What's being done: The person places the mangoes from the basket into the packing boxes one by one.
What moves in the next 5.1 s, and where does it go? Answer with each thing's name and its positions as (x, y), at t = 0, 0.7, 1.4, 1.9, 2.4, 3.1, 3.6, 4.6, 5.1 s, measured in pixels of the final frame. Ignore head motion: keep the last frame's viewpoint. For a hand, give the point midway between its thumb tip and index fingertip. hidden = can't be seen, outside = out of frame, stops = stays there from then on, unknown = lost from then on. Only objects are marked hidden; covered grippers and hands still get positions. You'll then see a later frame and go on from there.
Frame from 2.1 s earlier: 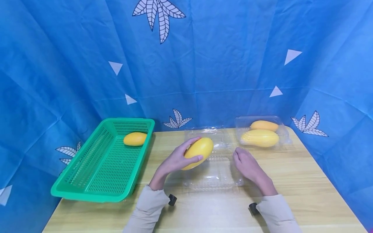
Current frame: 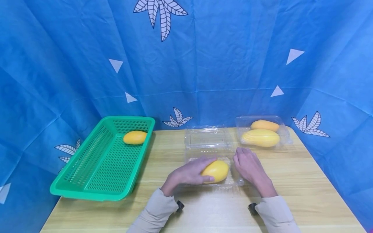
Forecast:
left hand: (214, 170) (210, 172) (210, 172) (211, 173) (207, 161) (182, 130) (151, 119) (135, 132) (136, 137)

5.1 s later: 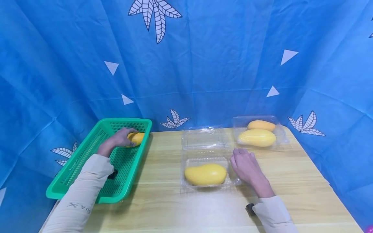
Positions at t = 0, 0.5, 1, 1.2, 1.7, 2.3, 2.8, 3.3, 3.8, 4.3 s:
small orange-yellow mango: (135, 139) (133, 143) (132, 144) (130, 143) (126, 132) (129, 119) (136, 118) (151, 127) (165, 132) (175, 134)
left hand: (134, 139) (132, 142) (132, 143) (129, 141) (127, 130) (127, 118) (135, 117) (151, 121) (166, 129) (174, 131)

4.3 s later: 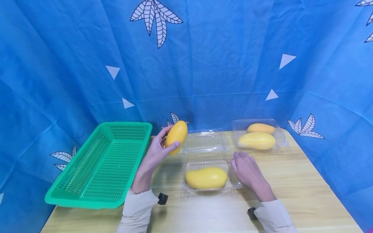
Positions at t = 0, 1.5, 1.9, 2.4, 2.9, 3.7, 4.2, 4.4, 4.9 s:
small orange-yellow mango: (176, 137) (204, 150) (212, 156) (216, 159) stops
left hand: (174, 134) (203, 149) (212, 155) (215, 157) (214, 158) (210, 159) (209, 159) (209, 159) (196, 147)

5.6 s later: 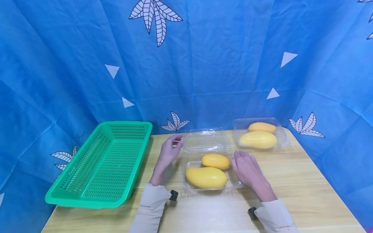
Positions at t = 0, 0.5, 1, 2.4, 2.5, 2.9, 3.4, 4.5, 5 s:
large yellow mango: (206, 177) (206, 177) (206, 177) (206, 177) (206, 177) (204, 171) (202, 166) (199, 161) (199, 161)
small orange-yellow mango: (216, 161) (216, 161) (216, 161) (216, 161) (216, 161) (213, 155) (211, 152) (208, 147) (208, 147)
clear plastic clamshell box: (207, 162) (207, 162) (208, 162) (207, 156) (207, 155) (206, 153) (205, 153) (202, 154) (202, 155)
left hand: (180, 139) (180, 143) (183, 145) (182, 134) (181, 133) (180, 131) (179, 130) (179, 152) (178, 156)
right hand: (232, 162) (233, 162) (232, 161) (232, 160) (231, 159) (229, 155) (226, 152) (224, 147) (226, 152)

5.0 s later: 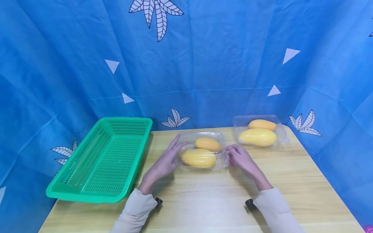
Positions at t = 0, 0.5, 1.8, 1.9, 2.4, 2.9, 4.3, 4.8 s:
left hand: (178, 153) (177, 154) (218, 179) (218, 178) (220, 168) (221, 165) (225, 160) (224, 160)
right hand: (225, 149) (227, 156) (227, 159) (227, 159) (226, 158) (226, 157) (227, 154) (226, 153)

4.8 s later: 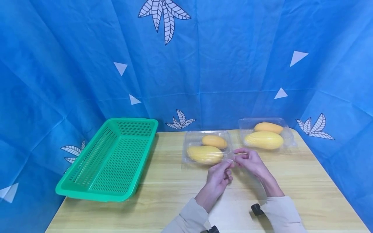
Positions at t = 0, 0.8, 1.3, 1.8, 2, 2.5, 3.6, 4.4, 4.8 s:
left hand: (230, 162) (228, 170) (208, 159) (185, 146) (180, 146) (180, 152) (181, 154) stops
right hand: (232, 156) (232, 155) (232, 155) (232, 154) (232, 154) (232, 154) (232, 153) (204, 171) (196, 175)

